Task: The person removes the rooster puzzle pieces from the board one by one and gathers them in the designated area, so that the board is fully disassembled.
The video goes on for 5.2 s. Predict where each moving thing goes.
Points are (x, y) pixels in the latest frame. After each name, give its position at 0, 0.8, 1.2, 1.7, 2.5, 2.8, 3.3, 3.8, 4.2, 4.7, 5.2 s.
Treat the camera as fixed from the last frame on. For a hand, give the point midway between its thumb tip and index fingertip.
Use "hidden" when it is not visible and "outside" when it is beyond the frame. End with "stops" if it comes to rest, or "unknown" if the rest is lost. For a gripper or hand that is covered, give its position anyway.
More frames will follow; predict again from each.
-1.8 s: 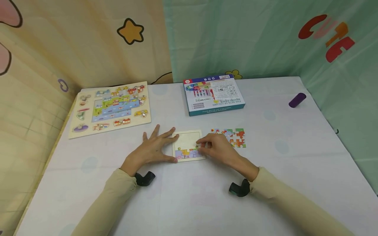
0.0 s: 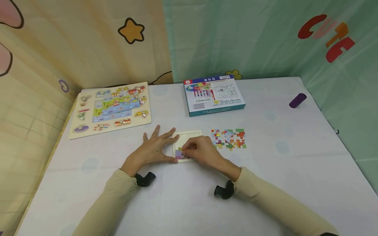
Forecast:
purple and pink corner puzzle piece: (180, 154) (208, 156) (218, 157) stops
yellow and purple edge puzzle piece: (188, 154) (188, 154) (188, 154) (188, 154) (188, 154) (188, 154) (188, 154) (188, 154) (188, 154) (190, 154) (212, 152)
right hand: (181, 153) (210, 153) (220, 155) (223, 155) (223, 154) (217, 152) (194, 154) (190, 154) (190, 154) (194, 152) (216, 152)

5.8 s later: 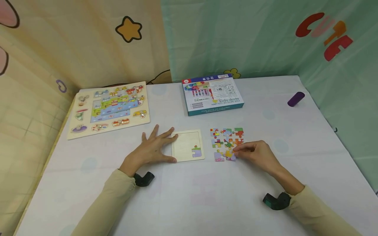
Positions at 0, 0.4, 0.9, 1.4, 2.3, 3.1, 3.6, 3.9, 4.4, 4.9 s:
green and purple corner puzzle piece: (197, 152) (197, 152) (197, 152) (197, 152) (197, 152) (197, 152) (209, 151) (227, 153) (244, 155) (243, 155)
right hand: (234, 153) (235, 154) (235, 153) (223, 148) (197, 148) (196, 149) (209, 147) (227, 148) (244, 149) (245, 151)

